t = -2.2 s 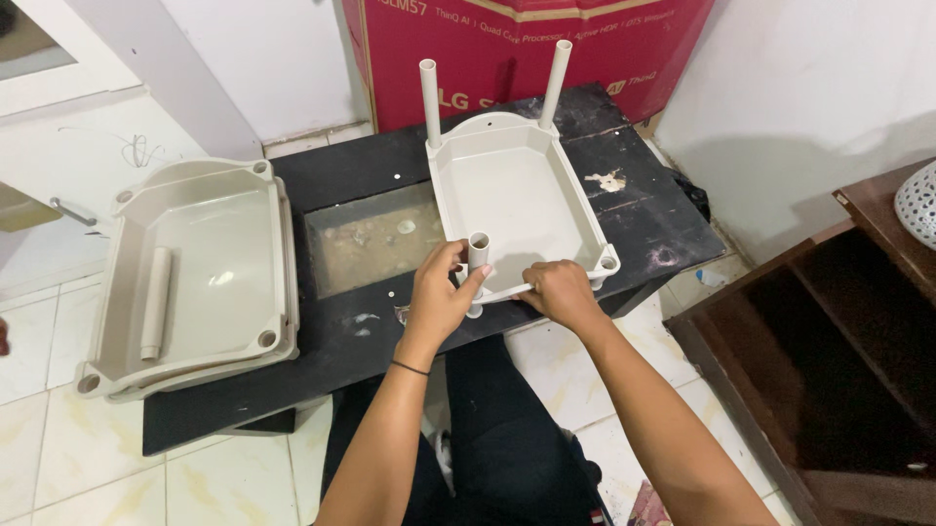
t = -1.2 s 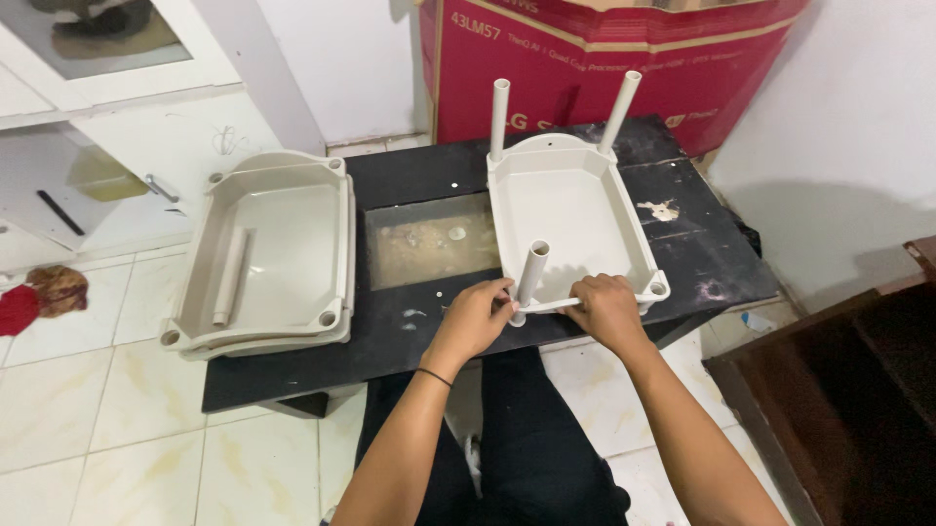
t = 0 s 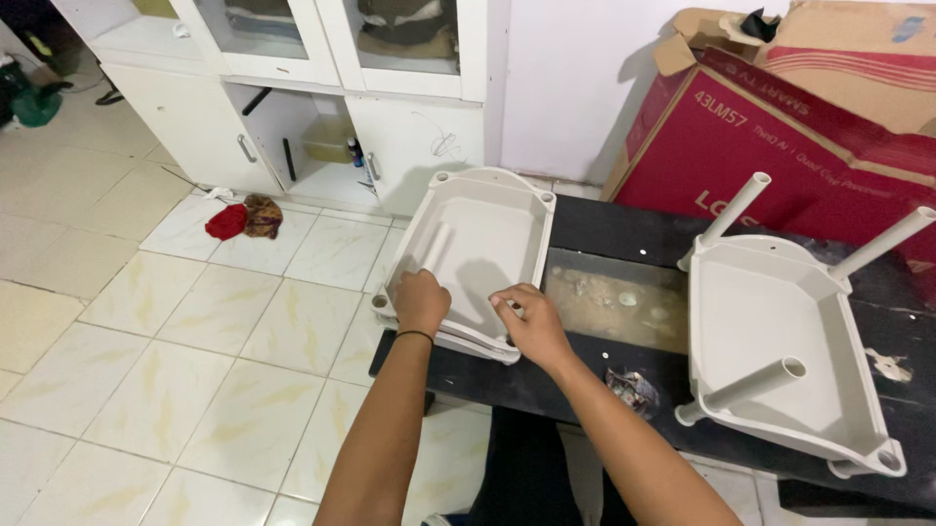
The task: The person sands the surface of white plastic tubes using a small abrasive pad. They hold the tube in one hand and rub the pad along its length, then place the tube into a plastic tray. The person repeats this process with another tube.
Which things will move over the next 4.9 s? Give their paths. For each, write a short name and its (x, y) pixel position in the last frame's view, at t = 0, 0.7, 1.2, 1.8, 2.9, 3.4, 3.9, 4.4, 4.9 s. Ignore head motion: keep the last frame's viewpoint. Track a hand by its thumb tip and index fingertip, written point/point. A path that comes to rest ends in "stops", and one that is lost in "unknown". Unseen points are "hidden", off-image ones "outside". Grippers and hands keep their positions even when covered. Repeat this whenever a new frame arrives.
white plastic tube: (431, 257) (432, 273) (433, 257) (452, 302) (450, 377) (462, 386) (458, 378) (443, 338) (489, 342)
small crumpled purple-patterned abrasive pad: (632, 390) (632, 390) (632, 390) (482, 345) (421, 354) (430, 331) (425, 329) (403, 331) (478, 307)
left hand: (435, 288)/(426, 284) (445, 303)/(433, 302) (444, 294)/(443, 283) (463, 343)/(457, 309) (440, 367)/(451, 364) (453, 373)/(468, 376) (445, 367)/(461, 370) (428, 330)/(443, 331) (476, 347)/(473, 295)
right hand: (497, 303)/(493, 301) (481, 297)/(483, 294) (493, 299)/(494, 297) (483, 366)/(475, 353) (445, 362)/(445, 335) (464, 338)/(461, 318) (466, 327)/(459, 307) (451, 328)/(431, 300) (503, 314)/(513, 289)

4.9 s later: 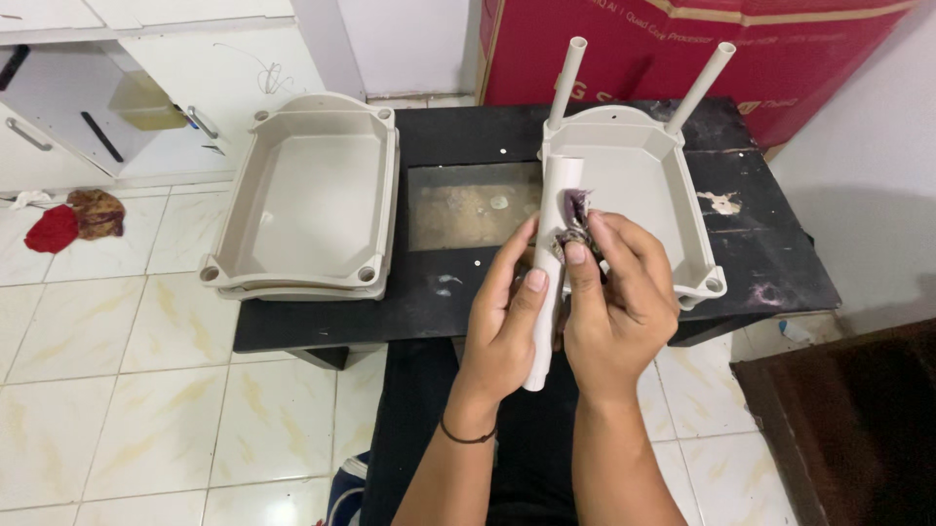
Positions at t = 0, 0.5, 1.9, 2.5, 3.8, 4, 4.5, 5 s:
white plastic tube: (548, 276) (544, 286) (523, 303) (518, 305) (529, 303) (538, 306) (531, 302) (538, 305)
small crumpled purple-patterned abrasive pad: (576, 222) (575, 212) (550, 242) (549, 264) (542, 262) (566, 243) (554, 249) (567, 240)
left hand: (537, 279)/(534, 226) (535, 284)/(535, 241) (505, 305)/(510, 260) (501, 300)/(505, 258) (522, 300)/(513, 252) (539, 308)/(527, 251) (513, 297)/(519, 248) (525, 302)/(525, 251)
right hand: (575, 245)/(592, 218) (580, 253)/(578, 208) (557, 270)/(551, 235) (553, 292)/(537, 255) (536, 285)/(539, 256) (555, 260)/(562, 235) (544, 276)/(548, 248) (559, 259)/(563, 235)

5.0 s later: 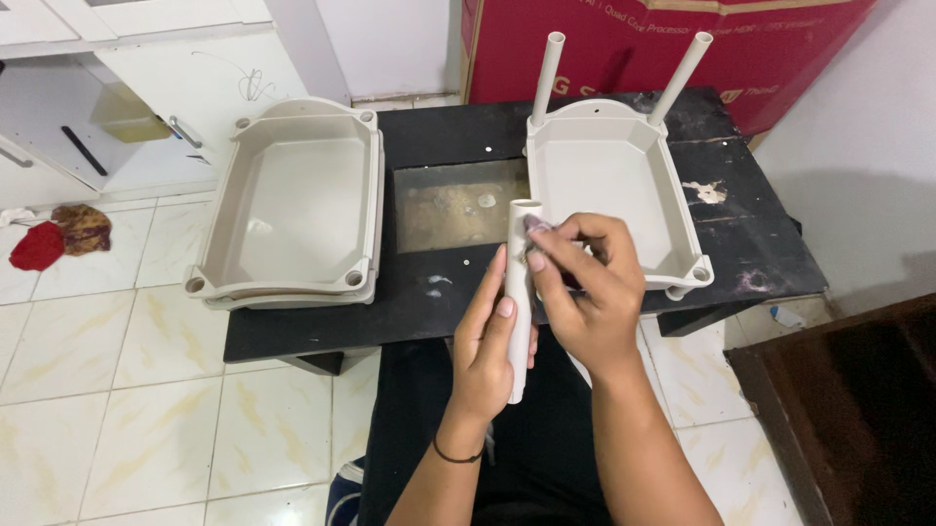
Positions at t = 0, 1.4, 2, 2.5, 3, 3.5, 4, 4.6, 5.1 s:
small crumpled purple-patterned abrasive pad: (540, 237) (527, 240) (525, 235) (526, 242) (530, 232) (526, 243) (520, 251) (529, 236) (533, 244)
left hand: (505, 300)/(504, 249) (499, 298)/(498, 249) (495, 298)/(495, 251) (500, 300)/(499, 252) (498, 299)/(497, 251) (505, 294)/(500, 247) (495, 297)/(484, 243) (512, 299)/(509, 248) (516, 301)/(514, 251)
right hand: (534, 256)/(536, 232) (524, 251)/(524, 221) (523, 252)/(529, 218) (523, 251)/(526, 220) (529, 250)/(538, 215) (523, 267)/(524, 232) (517, 268)/(521, 243) (520, 255)/(528, 219) (516, 267)/(518, 235)

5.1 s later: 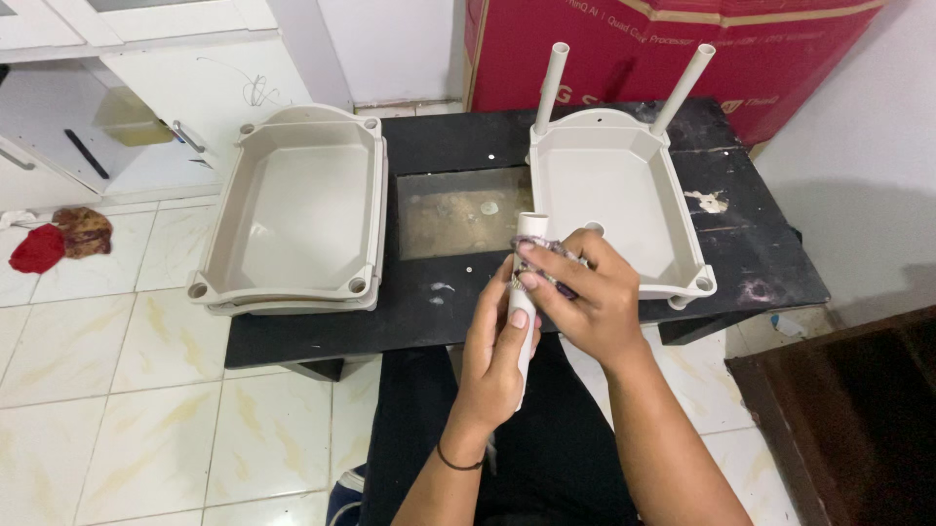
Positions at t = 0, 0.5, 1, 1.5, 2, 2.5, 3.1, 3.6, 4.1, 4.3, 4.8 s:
right hand: (521, 275)/(525, 244) (536, 257)/(543, 227) (517, 280)/(521, 248) (530, 263)/(539, 233) (519, 283)/(523, 255) (535, 261)/(543, 233) (527, 269)/(530, 246) (521, 275)/(527, 247) (529, 262)/(537, 237) (521, 274)/(530, 248) (535, 259)/(548, 231)

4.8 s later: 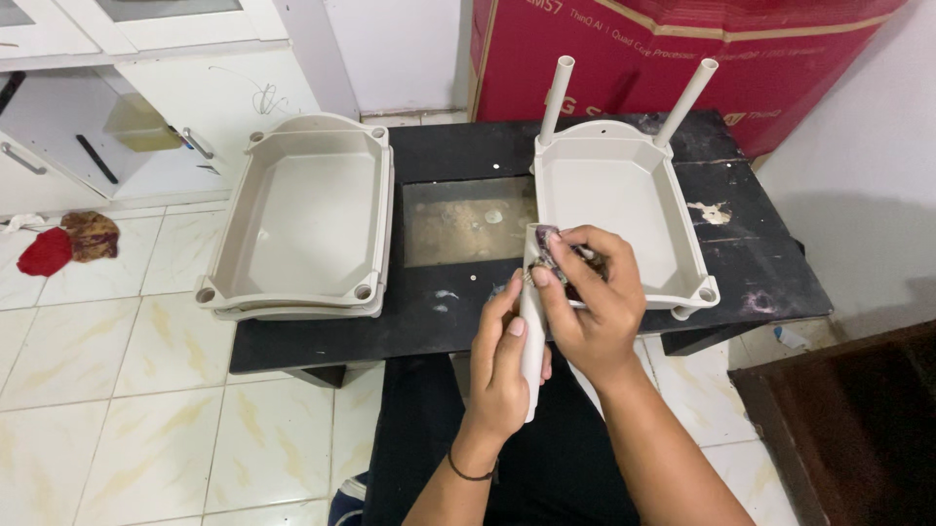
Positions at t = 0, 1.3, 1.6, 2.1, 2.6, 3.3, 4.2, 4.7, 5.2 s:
white plastic tube: (532, 323) (510, 311) (501, 316) (497, 321) (511, 328) stops
small crumpled purple-patterned abrasive pad: (556, 250) (525, 264) (514, 279) (517, 260) (520, 268) (524, 271) (520, 269) (527, 253) (518, 271)
left hand: (514, 320)/(525, 276) (502, 315)/(495, 261) (478, 312)/(489, 270) (486, 324)/(478, 278) (505, 330)/(498, 275) (490, 323)/(496, 275) stops
right hand: (542, 268)/(554, 241) (514, 289)/(517, 259) (499, 301)/(500, 270) (503, 278)/(508, 250) (513, 285)/(516, 255) (514, 287)/(515, 261) (512, 284)/(511, 258) (521, 270)/(522, 245) (514, 285)/(510, 263)

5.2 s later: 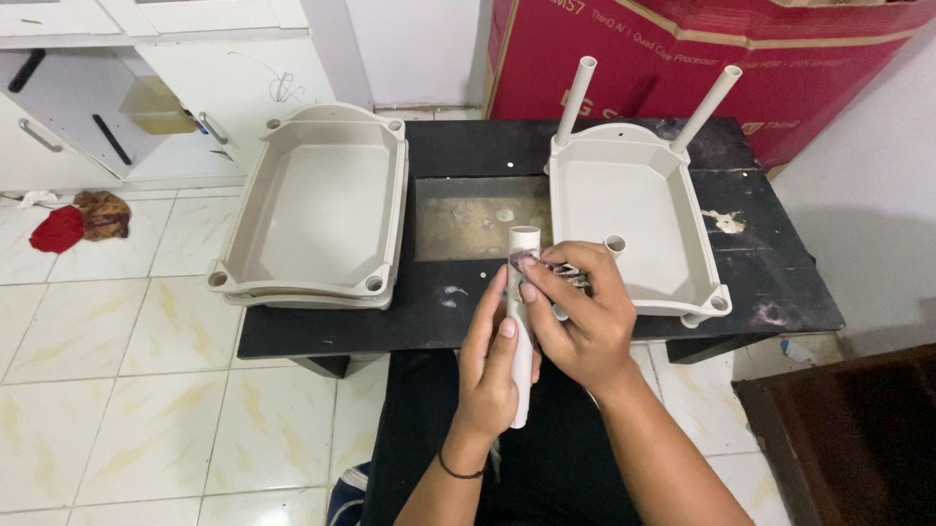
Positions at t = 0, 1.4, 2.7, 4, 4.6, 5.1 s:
small crumpled purple-patterned abrasive pad: (537, 270) (560, 254) (549, 268) (529, 286) (538, 269) (524, 281)
left hand: (508, 318)/(509, 268) (537, 325)/(524, 273) (523, 322)/(513, 270) (489, 303)/(516, 283) (495, 304)/(526, 297) (486, 300)/(526, 291)
right hand: (531, 283)/(530, 261) (551, 268)/(561, 252) (538, 279)/(550, 263) (519, 300)/(527, 283) (527, 283)/(538, 268) (516, 300)/(523, 281)

